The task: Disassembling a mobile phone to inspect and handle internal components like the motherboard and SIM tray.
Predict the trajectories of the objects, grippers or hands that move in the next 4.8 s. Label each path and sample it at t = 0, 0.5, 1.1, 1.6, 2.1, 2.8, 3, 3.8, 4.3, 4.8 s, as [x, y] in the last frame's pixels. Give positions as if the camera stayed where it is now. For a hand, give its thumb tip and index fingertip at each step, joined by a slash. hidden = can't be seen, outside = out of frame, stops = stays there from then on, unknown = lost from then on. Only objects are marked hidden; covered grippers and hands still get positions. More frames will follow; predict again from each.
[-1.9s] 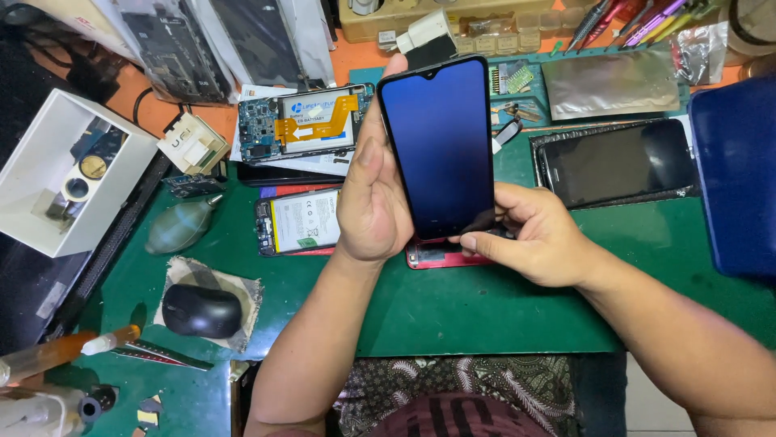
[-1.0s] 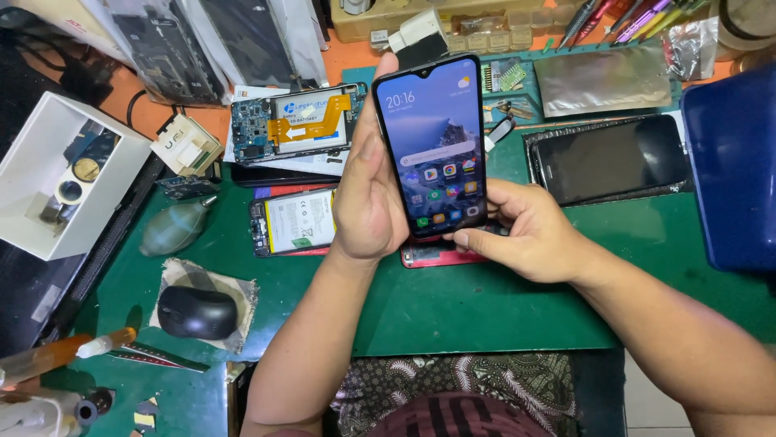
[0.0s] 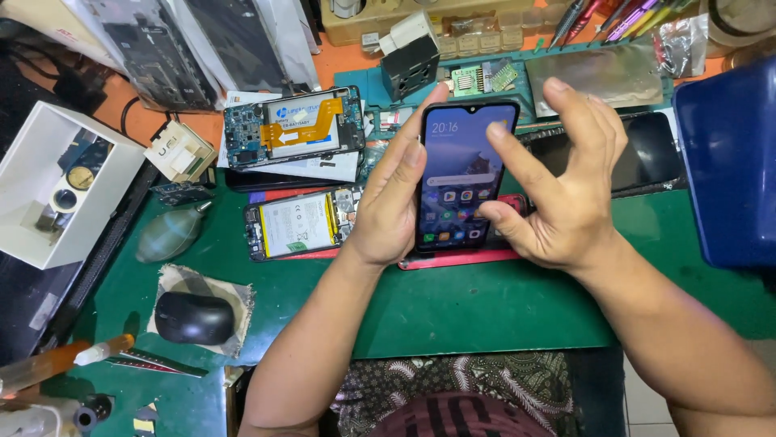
black smartphone with open back: [462, 176] [407, 143] [412, 147] [395, 143] [367, 215] stops
left hand: [420, 145]/[440, 94] [348, 127]/[357, 65] [347, 133]/[357, 69] [298, 135]/[347, 79] [283, 135]/[316, 193] [282, 134]/[314, 196] stops
right hand: [488, 213]/[493, 135] [472, 208]/[464, 163] [442, 241]/[416, 245] [451, 216]/[462, 218] [466, 240]/[474, 241] [474, 244]/[467, 252] [470, 251]/[455, 272] [474, 257]/[451, 273] [473, 260]/[450, 277] [470, 265]/[449, 267]

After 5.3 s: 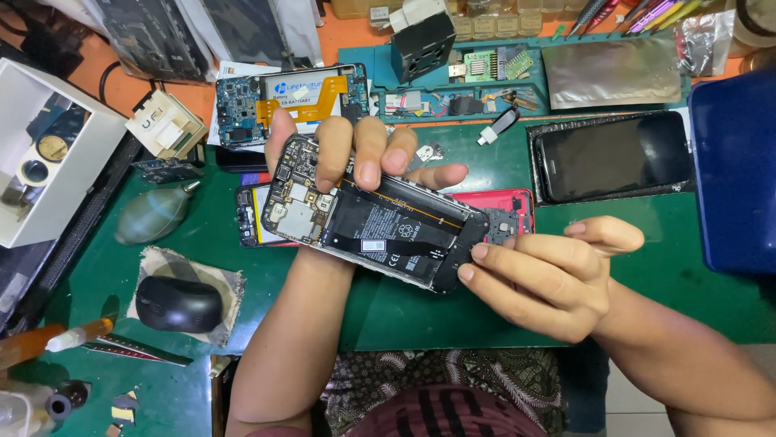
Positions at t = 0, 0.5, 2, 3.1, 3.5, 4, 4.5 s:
black smartphone with open back: [376, 214] [374, 213] [439, 97] [437, 108] [452, 114] [438, 128] [434, 139]
left hand: [288, 113]/[324, 191] [285, 115]/[323, 193] [304, 90]/[400, 49] [396, 157]/[400, 64] [437, 183]/[416, 71] [393, 136]/[407, 78] [400, 140]/[403, 99]
right hand: [501, 263]/[464, 270] [488, 256]/[459, 265] [514, 160]/[512, 127] [465, 217]/[463, 183] [460, 229]/[453, 190] [447, 229]/[450, 189] [439, 230]/[443, 188]

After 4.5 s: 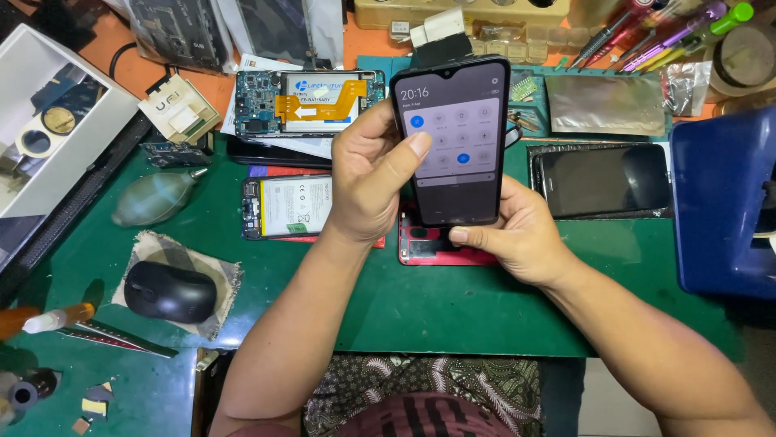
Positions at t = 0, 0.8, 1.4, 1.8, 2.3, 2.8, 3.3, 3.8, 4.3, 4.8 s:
black smartphone with open back: [453, 143] [455, 140] [454, 138] [453, 133] [452, 133] stops
left hand: [426, 139]/[433, 102] [400, 132]/[434, 101] [394, 131]/[432, 97] [392, 129]/[430, 95] [391, 127]/[429, 94] [390, 128]/[430, 91] [389, 129]/[430, 94] [389, 130]/[430, 95] [391, 130]/[428, 93] [388, 127]/[426, 87]
right hand: [447, 231]/[453, 192] [448, 232]/[456, 194] [452, 231]/[460, 192] [460, 234]/[468, 200] [462, 231]/[468, 199] [462, 230]/[469, 199] [462, 230]/[469, 199] [461, 230]/[470, 199] [461, 228]/[470, 198] [465, 224]/[473, 192]

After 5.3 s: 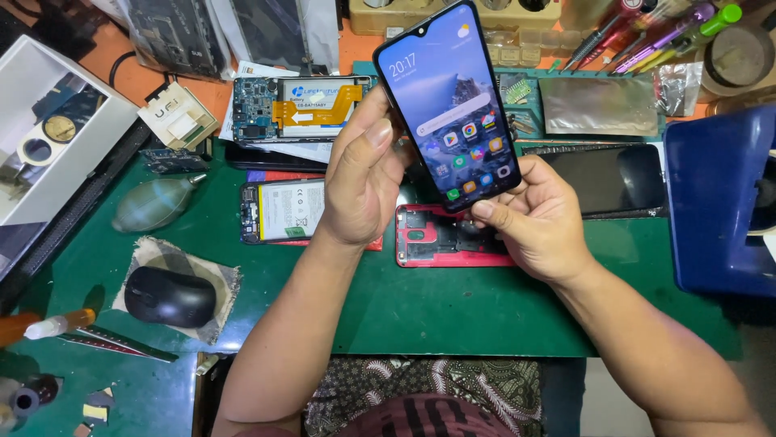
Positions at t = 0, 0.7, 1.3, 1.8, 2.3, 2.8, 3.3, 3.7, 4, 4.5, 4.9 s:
black smartphone with open back: [447, 109] [424, 127] [455, 131] [458, 163] [488, 201] [496, 204] [482, 209] [497, 215] [502, 216] [492, 206] [488, 203]
phone motherboard: hidden hidden hidden hidden [491, 154] [506, 163] [502, 166] [518, 168] [516, 168] [499, 161] [492, 165]
left hand: [386, 125]/[419, 72] [376, 102]/[389, 63] [420, 116]/[432, 80] [448, 154]/[429, 91] [454, 157]/[537, 166] [487, 179]/[525, 180] [478, 171]/[506, 208] [494, 182]/[480, 220] [496, 183]/[501, 208] [489, 176]/[529, 167] [482, 183]/[523, 168]
right hand: [478, 210]/[500, 183] [644, 120]/[580, 150] [512, 170]/[507, 145] [472, 225]/[489, 193] [521, 218]/[528, 211] [517, 191]/[524, 185] [508, 188]/[520, 191] [505, 205]/[508, 197] [505, 206]/[510, 197] [527, 193]/[543, 195] [527, 190]/[532, 184]

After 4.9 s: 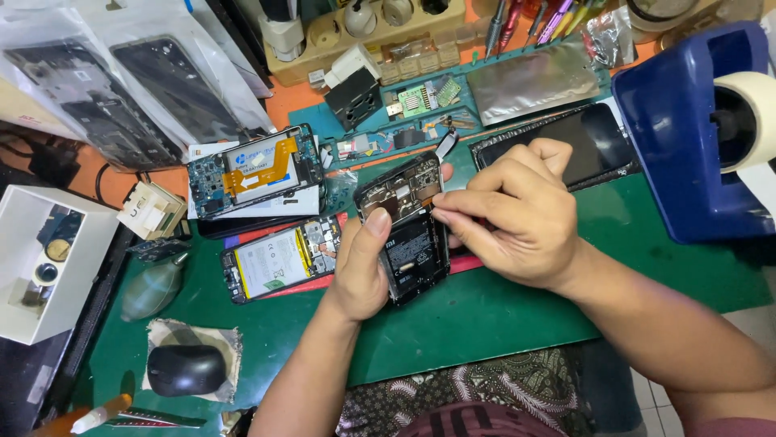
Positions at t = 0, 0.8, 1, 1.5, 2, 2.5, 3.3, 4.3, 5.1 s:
black smartphone with open back: [406, 228] [413, 224] [414, 224] [414, 226] [405, 236] [411, 238] [401, 233] [284, 203] [363, 223]
phone motherboard: [399, 192] [414, 194] [416, 196] [420, 202] [405, 200] [409, 194] [398, 188] [250, 157] [352, 178]
left hand: [388, 214]/[437, 183] [406, 222]/[438, 219] [408, 221]/[433, 234] [419, 223]/[428, 242] [394, 220]/[443, 191] [406, 214]/[443, 201] [392, 203]/[434, 196] [242, 179]/[315, 152] [295, 204]/[408, 182]
right hand: [434, 208]/[439, 201] [431, 212]/[431, 202] [434, 210]/[431, 206] [431, 214]/[437, 212] [437, 221]/[465, 201] [454, 196]/[453, 195] [454, 192]/[461, 182] [404, 253]/[411, 256] [430, 214]/[431, 213]

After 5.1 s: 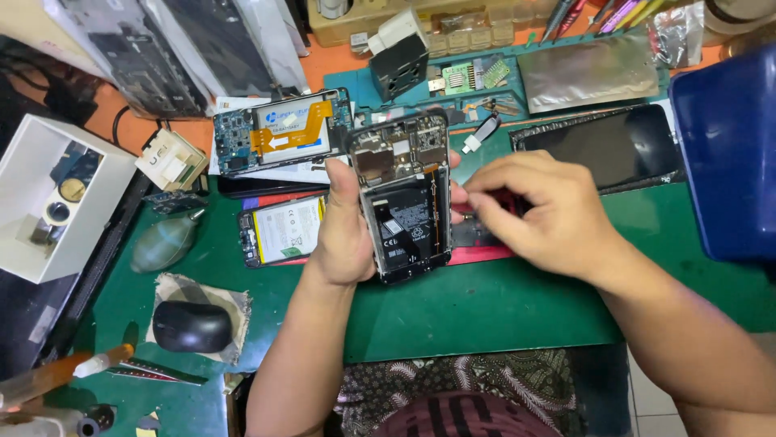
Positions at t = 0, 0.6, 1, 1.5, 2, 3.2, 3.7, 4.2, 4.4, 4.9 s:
black smartphone with open back: [403, 197] [499, 194] [494, 191] [432, 224] [427, 222] [452, 231] [449, 233] [441, 229] stops
phone motherboard: [398, 148] [493, 195] [489, 199] [483, 143] [505, 144] [493, 167] [482, 177] [478, 218] [475, 208] [455, 181]
left hand: [337, 167]/[452, 160] [500, 239]/[484, 144] [484, 233]/[471, 140] [367, 161]/[475, 199] [360, 157]/[483, 199] [456, 264]/[455, 201] [452, 275]/[454, 215] [484, 270]/[477, 157] [474, 225]/[483, 183] [438, 185]/[441, 151]
right hand: [470, 196]/[472, 196] [487, 197]/[496, 149] [495, 189]/[505, 149] [522, 175]/[537, 153] [539, 169]/[560, 163] [531, 171]/[536, 144] [521, 176]/[520, 147] [507, 201]/[499, 178] [505, 201]/[498, 187] [471, 191]/[465, 173]

